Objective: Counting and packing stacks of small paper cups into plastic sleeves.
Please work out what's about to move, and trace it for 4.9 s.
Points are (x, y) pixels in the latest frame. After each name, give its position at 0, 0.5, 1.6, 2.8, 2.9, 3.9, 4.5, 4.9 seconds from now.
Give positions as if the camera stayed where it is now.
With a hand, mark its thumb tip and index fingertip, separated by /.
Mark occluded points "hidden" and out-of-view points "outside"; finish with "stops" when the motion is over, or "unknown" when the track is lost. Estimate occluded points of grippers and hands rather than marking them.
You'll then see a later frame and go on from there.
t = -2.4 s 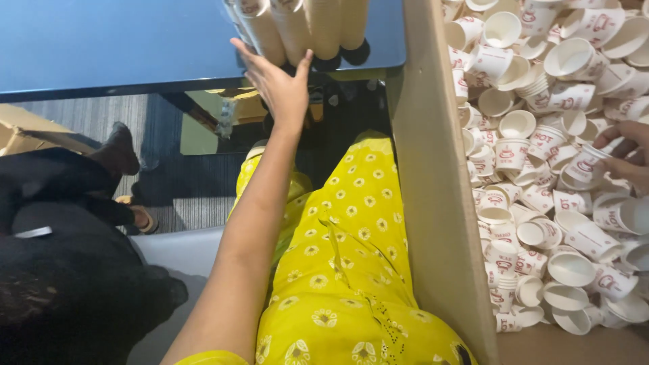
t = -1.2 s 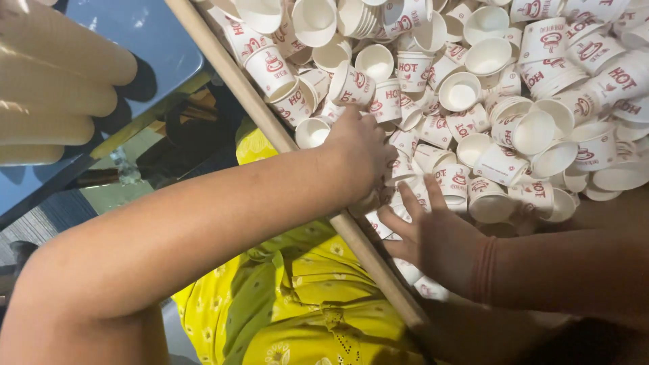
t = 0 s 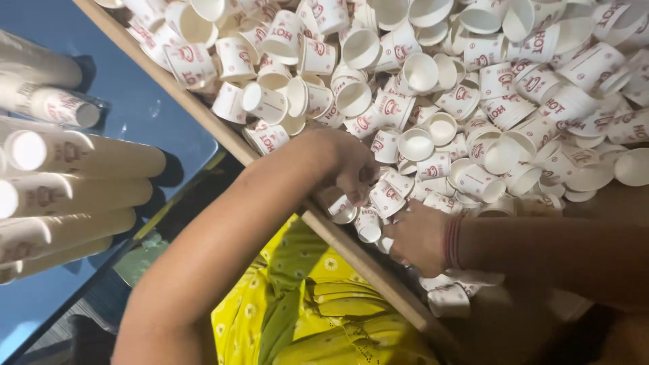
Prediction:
stack of nested paper cups: hidden hidden (394, 94) (445, 51) (466, 48) (435, 37) (445, 46) (444, 42)
white paper cup with red print: hidden (477, 142) (487, 75) hidden hidden hidden hidden hidden
white paper cup with red print: hidden hidden hidden (546, 35) outside hidden hidden hidden
left hand: (351, 206)/(371, 181) (355, 201)/(367, 187) (394, 109)/(408, 70) (482, 83)/(473, 20) (491, 89)/(490, 18) (453, 65)/(442, 7) (466, 72)/(464, 5) (460, 66)/(453, 15)
right hand: (425, 273)/(411, 261) (465, 168)/(473, 135) (479, 73)/(505, 36) (548, 46)/(545, 39) (599, 8)/(599, 7) (460, 100)/(460, 92) (484, 94)/(480, 79) (467, 129)/(449, 116)

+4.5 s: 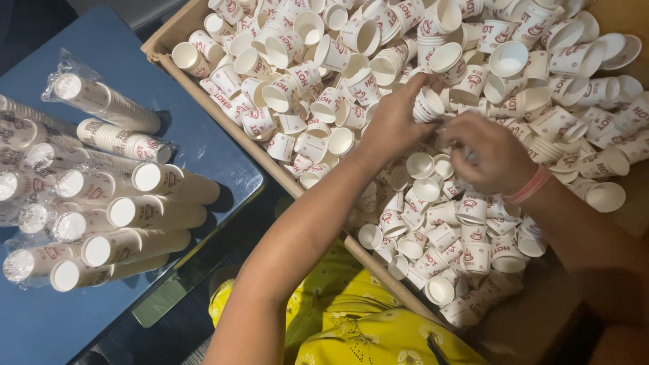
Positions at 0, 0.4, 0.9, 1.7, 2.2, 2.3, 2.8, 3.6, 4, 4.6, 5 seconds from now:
stack of nested paper cups: (427, 105) (426, 102) (442, 113) (426, 106) (437, 125) (437, 124) (430, 109) (435, 125) (437, 132) (438, 118) (427, 102)
white paper cup with red print: hidden (443, 161) (456, 103) hidden hidden hidden hidden hidden hidden hidden hidden
white paper cup with red print: hidden hidden hidden (455, 150) (493, 92) (450, 109) hidden hidden hidden hidden hidden
bunch of clear printed plastic sleeves: hidden hidden hidden hidden hidden hidden hidden (483, 88) (529, 114) (489, 199) (489, 199)
left hand: (445, 123)/(437, 78) (440, 119)/(431, 84) (446, 139)/(449, 83) (448, 122)/(430, 82) (450, 146)/(452, 78) (454, 149)/(455, 79) (455, 125)/(435, 89) (443, 136)/(430, 75) (436, 134)/(472, 86) (468, 142)/(456, 50) (460, 125)/(446, 88)
right hand: (461, 139)/(457, 129) (452, 166)/(436, 157) (468, 118)/(465, 112) (456, 167)/(453, 133) (498, 94)/(495, 82) (462, 116)/(454, 107) (501, 96)/(497, 73) (502, 94)/(505, 75) (623, 81)/(605, 79) (505, 104)/(512, 96) (493, 108)/(485, 92)

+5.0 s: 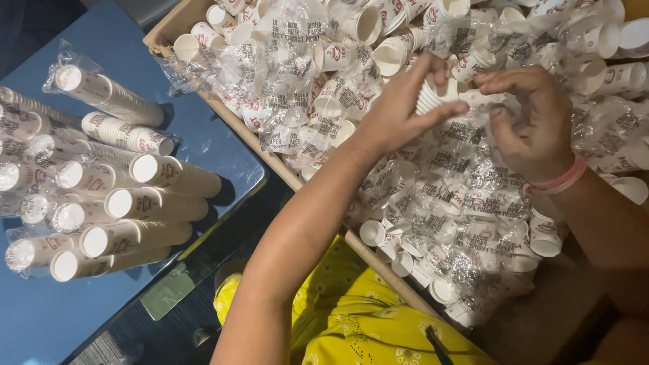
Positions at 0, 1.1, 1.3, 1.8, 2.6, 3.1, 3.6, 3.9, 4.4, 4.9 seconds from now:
stack of nested paper cups: (434, 97) (433, 106) (432, 106) (435, 116) (428, 89) (423, 102) (442, 100) (444, 111) (420, 81) (416, 72)
white paper cup with red print: hidden (436, 142) (473, 101) hidden hidden hidden hidden hidden hidden hidden
white paper cup with red print: hidden hidden hidden hidden hidden hidden (602, 32) (464, 104) hidden hidden
left hand: (467, 121)/(454, 83) (461, 131)/(454, 70) (462, 131)/(452, 71) (448, 140)/(458, 78) (455, 92)/(437, 29) (450, 112)/(432, 45) (468, 116)/(454, 33) (469, 147)/(467, 45) (450, 94)/(432, 56) (444, 77)/(420, 47)
right hand: (502, 103)/(494, 86) (435, 161)/(431, 127) (462, 121)/(476, 86) (461, 149)/(444, 130) (471, 129)/(462, 103) (489, 100)/(491, 116) (598, 67)/(570, 45) (459, 128)/(459, 112) (527, 67)/(543, 41) (470, 116)/(472, 86)

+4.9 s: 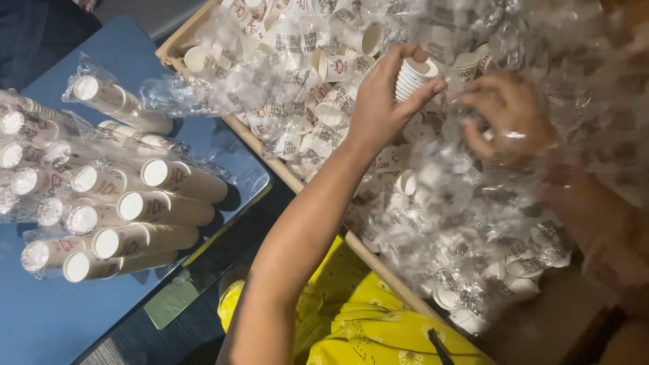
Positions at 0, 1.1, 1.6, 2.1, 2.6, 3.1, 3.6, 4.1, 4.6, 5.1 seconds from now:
stack of nested paper cups: (415, 80) (416, 83) (424, 98) (436, 110) (436, 102) (436, 110) (435, 112) (395, 73) (399, 84) (397, 100)
white paper cup with red print: hidden hidden (501, 59) (466, 105) hidden hidden hidden hidden hidden hidden
white paper cup with red print: hidden hidden hidden hidden (500, 64) (451, 103) (469, 93) hidden hidden hidden
left hand: (443, 85)/(419, 56) (444, 89)/(422, 56) (447, 102)/(441, 65) (450, 128)/(456, 70) (454, 124)/(450, 89) (452, 134)/(458, 77) (453, 133)/(454, 83) (415, 80)/(396, 41) (419, 92)/(402, 45) (417, 110)/(409, 69)
right hand: (470, 123)/(471, 93) (438, 140)/(439, 109) (495, 98)/(510, 69) (467, 124)/(461, 89) (498, 93)/(509, 56) (472, 120)/(466, 111) (495, 98)/(493, 89) (420, 172)/(404, 162) (405, 177)/(386, 163) (455, 71)/(485, 34)

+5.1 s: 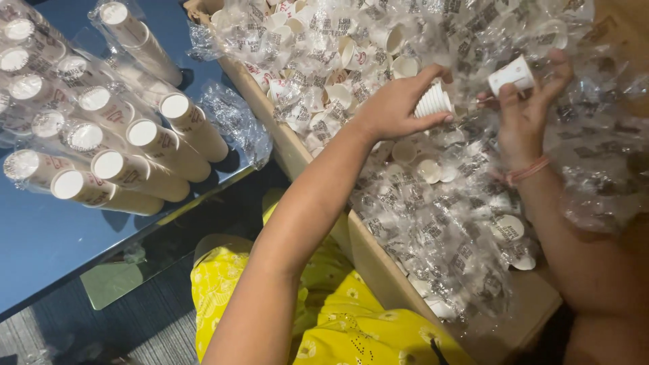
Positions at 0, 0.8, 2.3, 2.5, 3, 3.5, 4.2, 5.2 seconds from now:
stack of nested paper cups: (433, 101) (435, 82) (449, 106) (448, 102) (446, 102) (393, 44) (429, 70) (449, 88)
white paper cup with red print: hidden hidden hidden hidden hidden hidden (511, 21) (490, 69)
left hand: (451, 114)/(450, 75) (450, 94)/(444, 49) (455, 125)/(464, 67) (454, 124)/(457, 64) (460, 121)/(458, 60) (417, 51)/(384, 13) (439, 72)/(415, 27) (463, 111)/(471, 52)
right hand: (493, 86)/(526, 59) (412, 167)/(412, 156) (475, 113)/(477, 106) (477, 110)/(483, 103) (510, 91)/(521, 78) (410, 156)/(398, 140) (540, 27)/outside (497, 76)/(504, 48)

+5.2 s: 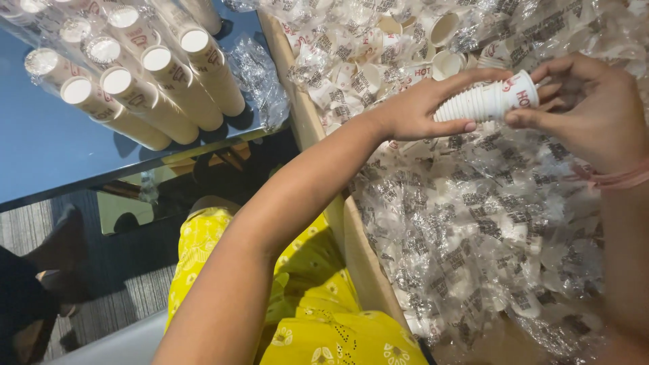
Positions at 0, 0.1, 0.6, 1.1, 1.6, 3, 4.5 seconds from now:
stack of nested paper cups: (469, 104) (473, 95) (470, 95) (472, 90) (457, 57) (491, 99) (474, 85)
white paper cup with red print: (515, 95) (534, 71) (530, 67) hidden hidden hidden hidden
left hand: (476, 132)/(501, 73) (478, 127)/(499, 70) (478, 117)/(493, 62) (477, 118)/(495, 60) (470, 77)/(461, 23) (476, 132)/(500, 69) (472, 108)/(484, 48)
right hand: (520, 105)/(535, 78) (532, 89)/(546, 69) (546, 78)/(553, 67) (520, 87)/(532, 77) (464, 121)/(473, 91) (528, 113)/(528, 102) (579, 78)/(567, 68)

